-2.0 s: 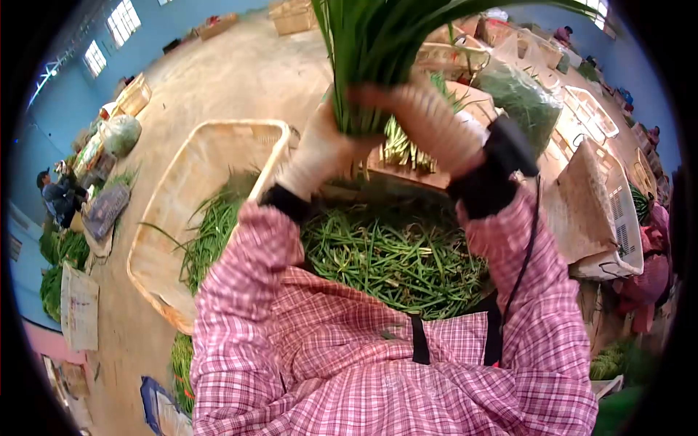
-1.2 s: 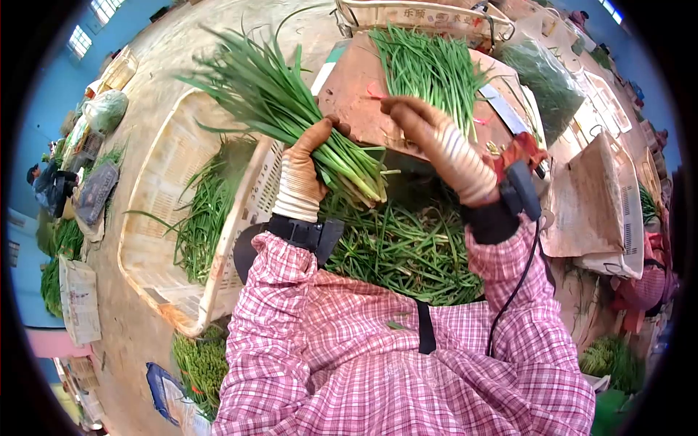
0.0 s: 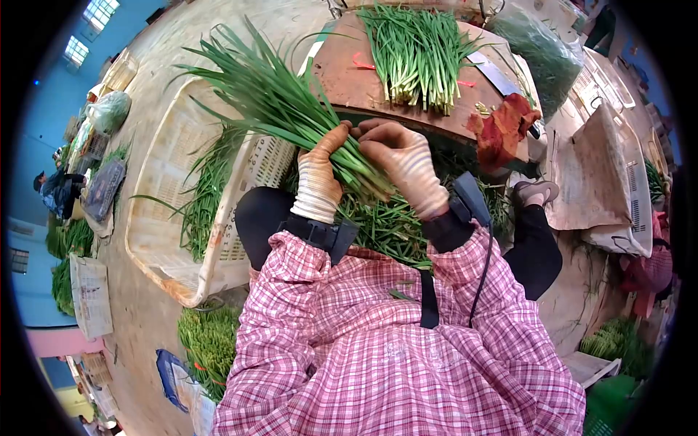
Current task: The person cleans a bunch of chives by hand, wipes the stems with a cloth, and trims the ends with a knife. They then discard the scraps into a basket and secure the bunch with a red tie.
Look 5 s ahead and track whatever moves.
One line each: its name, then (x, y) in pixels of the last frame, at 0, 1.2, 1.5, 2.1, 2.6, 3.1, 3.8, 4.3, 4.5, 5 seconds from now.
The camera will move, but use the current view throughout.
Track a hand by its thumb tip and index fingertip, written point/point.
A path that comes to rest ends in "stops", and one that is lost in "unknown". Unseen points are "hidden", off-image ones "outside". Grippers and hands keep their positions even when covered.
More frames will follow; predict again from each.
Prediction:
bunch of green chives: (300, 120) (255, 138) (269, 139) (239, 144) (244, 129) (213, 236) (306, 266) (272, 225) (254, 218) (248, 189)
left hand: (339, 127)/(342, 124) (266, 121)/(273, 116) (276, 129)/(287, 117) (245, 130)/(250, 118) (290, 147)/(290, 115) (314, 373)/(287, 247) (332, 269)/(332, 226) (293, 233)/(289, 191) (274, 222)/(270, 183) (269, 161)/(258, 126)
right hand: (367, 146)/(365, 133) (438, 196)/(434, 178) (391, 183)/(395, 176) (419, 203)/(428, 166) (331, 191)/(332, 150) (289, 217)/(279, 203) (475, 116)/(475, 98) (413, 143)/(407, 113) (287, 244)/(266, 155) (254, 194)/(270, 156)

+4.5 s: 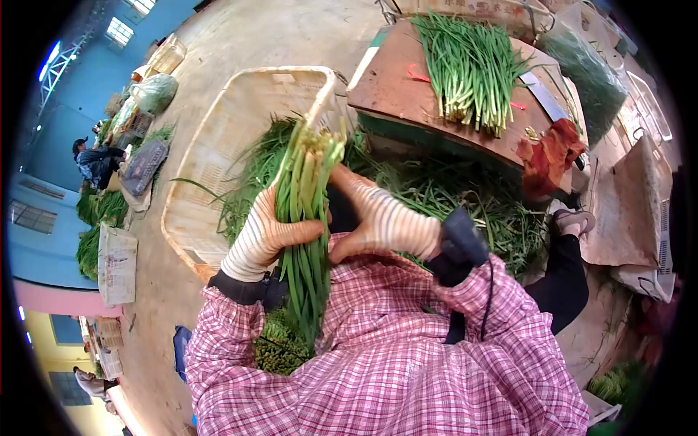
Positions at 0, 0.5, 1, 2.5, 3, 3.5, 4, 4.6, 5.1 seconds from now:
bunch of green chives: (303, 223) (300, 195) (195, 149) (476, 124) (478, 127) (484, 127) (436, 52) (328, 221) (511, 185)
cleaver with black handle: (545, 100) (545, 100) (545, 100) (581, 158) (582, 154) (578, 141) (582, 147) (588, 158) (573, 140)
left hand: (324, 231)/(322, 190) (326, 172)/(316, 134) (205, 111)/(207, 83) (536, 152)/(539, 139) (533, 154)/(534, 147) (534, 155)/(536, 146) (463, 92)/(472, 63) (351, 212)/(375, 165) (542, 197)/(548, 166)
right hand: (332, 251)/(320, 161) (306, 199)/(324, 162) (551, 139)/(548, 124) (574, 199)/(578, 195) (578, 188)/(576, 192) (566, 175)/(563, 184) (562, 149)/(572, 146) (476, 209)/(467, 207) (573, 164)/(573, 158)

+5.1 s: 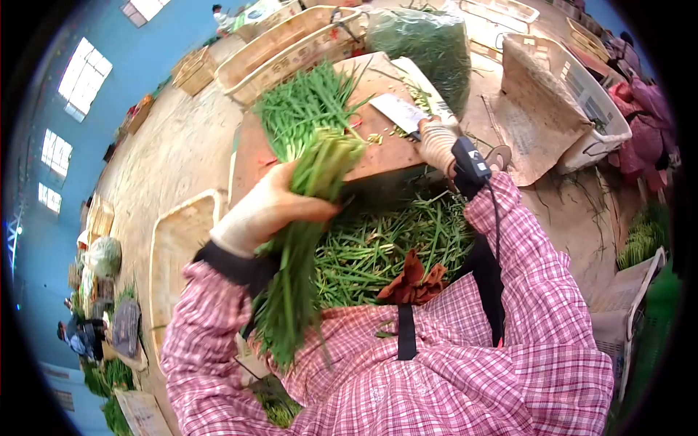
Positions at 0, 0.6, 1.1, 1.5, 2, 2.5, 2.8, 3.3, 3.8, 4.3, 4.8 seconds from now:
bunch of green chives: (303, 223) (361, 206) (362, 212) (358, 212) (356, 192) (202, 229) (244, 304) (266, 315) (249, 326) (272, 315) (275, 316)
cleaver with black handle: (404, 116) (425, 112) (407, 134) (401, 101) (402, 111) (404, 119) stops
left hand: (333, 212)/(337, 181) (389, 177)/(390, 177) (394, 182)/(392, 185) (380, 193)/(383, 175) (373, 200)/(369, 163) (216, 260)/(230, 226) (256, 314)/(260, 299) (273, 326)/(280, 313) (258, 334)/(263, 319) (282, 321)/(286, 309) (286, 326)/(285, 310)
right hand: (423, 133)/(422, 127) (442, 146)/(446, 142) (427, 168)/(435, 166) (410, 132)/(418, 125) (336, 132)/(339, 121) (362, 124)/(334, 137) (309, 233)/(306, 230) (308, 258)/(310, 240) (413, 221)/(411, 211) (302, 253)/(303, 238) (306, 265)/(311, 266)

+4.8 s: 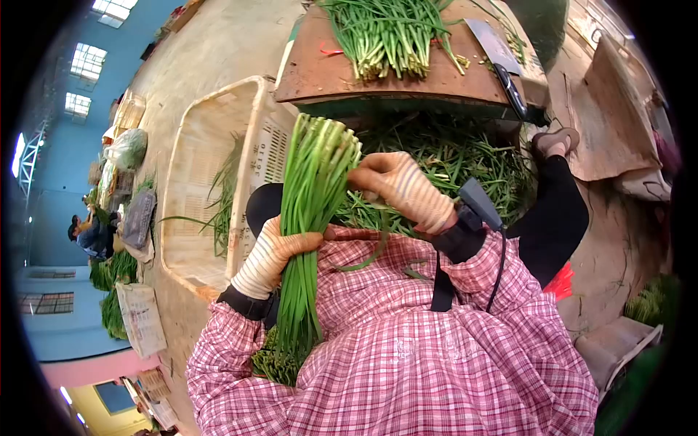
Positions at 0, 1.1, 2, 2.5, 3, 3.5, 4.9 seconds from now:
bunch of green chives: (305, 223) (303, 212) (310, 204) (316, 206) (292, 208) (298, 215) (284, 201)
left hand: (316, 240)/(319, 219) (277, 234)/(297, 188) (291, 211)/(325, 179) (308, 211)/(340, 182) (283, 214)/(314, 185) (292, 225)/(319, 190) (291, 239)/(299, 205)
right hand: (360, 170)/(363, 174) (383, 161)/(371, 143) (375, 149)/(379, 147) (388, 160)/(383, 138) (468, 115)/(466, 103) (429, 142)/(416, 130) (370, 154)/(363, 123)

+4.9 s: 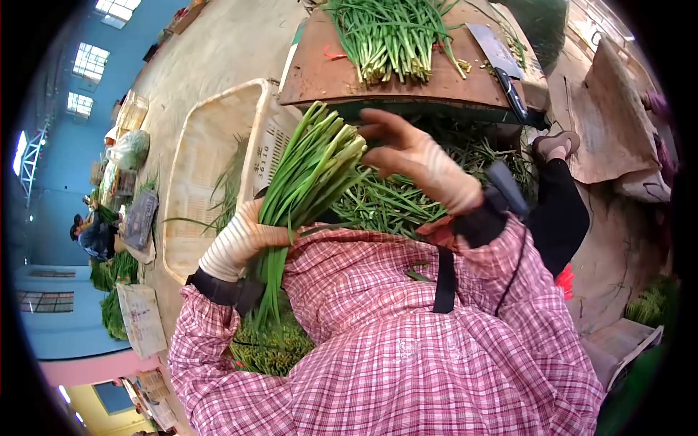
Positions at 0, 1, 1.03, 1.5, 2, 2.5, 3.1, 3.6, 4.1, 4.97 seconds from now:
bunch of green chives: (289, 202) (317, 232) (318, 232) (320, 231) (326, 225) (289, 222) (377, 171) (425, 140) (416, 142) (434, 90)
left hand: (296, 239)/(304, 206) (326, 254)/(336, 227) (326, 254)/(336, 227) (331, 255)/(338, 227) (337, 249)/(343, 226) (297, 243)/(309, 221) (396, 196)/(405, 177) (438, 169)/(440, 142) (427, 169)/(428, 144) (313, 138)/(320, 105)
right hand: (374, 156)/(367, 126) (400, 136)/(404, 135) (411, 129)/(416, 129) (398, 160)/(401, 156) (384, 146)/(387, 143) (462, 146)/(471, 130) (412, 62)/(378, 36) (481, 39)/(459, 30) (521, 11)/(497, 19) outside

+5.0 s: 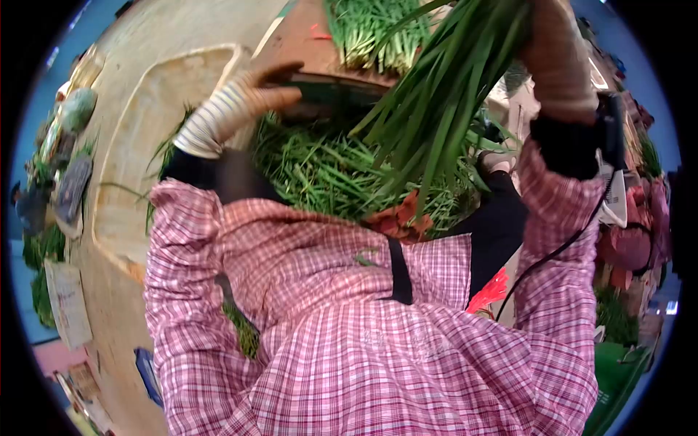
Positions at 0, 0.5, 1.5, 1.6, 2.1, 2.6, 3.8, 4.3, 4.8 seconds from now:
bunch of green chives: (458, 71) (371, 89) (276, 125) (278, 127) (292, 121) (284, 108) (286, 104) (295, 105) (298, 112)

